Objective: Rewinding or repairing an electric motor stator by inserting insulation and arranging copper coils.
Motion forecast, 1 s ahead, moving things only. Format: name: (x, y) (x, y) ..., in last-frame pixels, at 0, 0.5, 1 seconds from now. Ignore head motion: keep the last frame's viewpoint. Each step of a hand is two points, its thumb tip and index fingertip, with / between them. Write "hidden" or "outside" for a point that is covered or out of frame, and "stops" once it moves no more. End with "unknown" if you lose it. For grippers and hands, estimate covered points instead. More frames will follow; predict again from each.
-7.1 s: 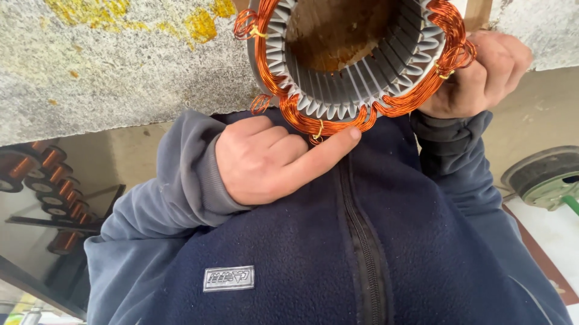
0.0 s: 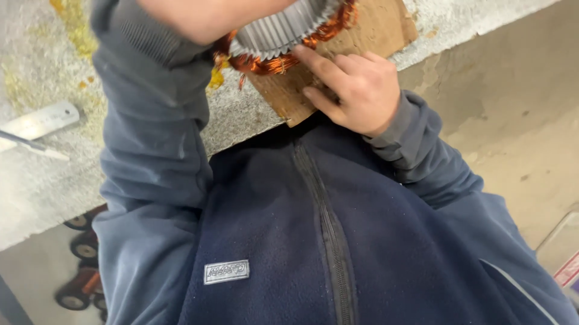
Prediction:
right hand: (310, 89)/(300, 44) (304, 88)/(300, 39) (309, 86)/(309, 27)

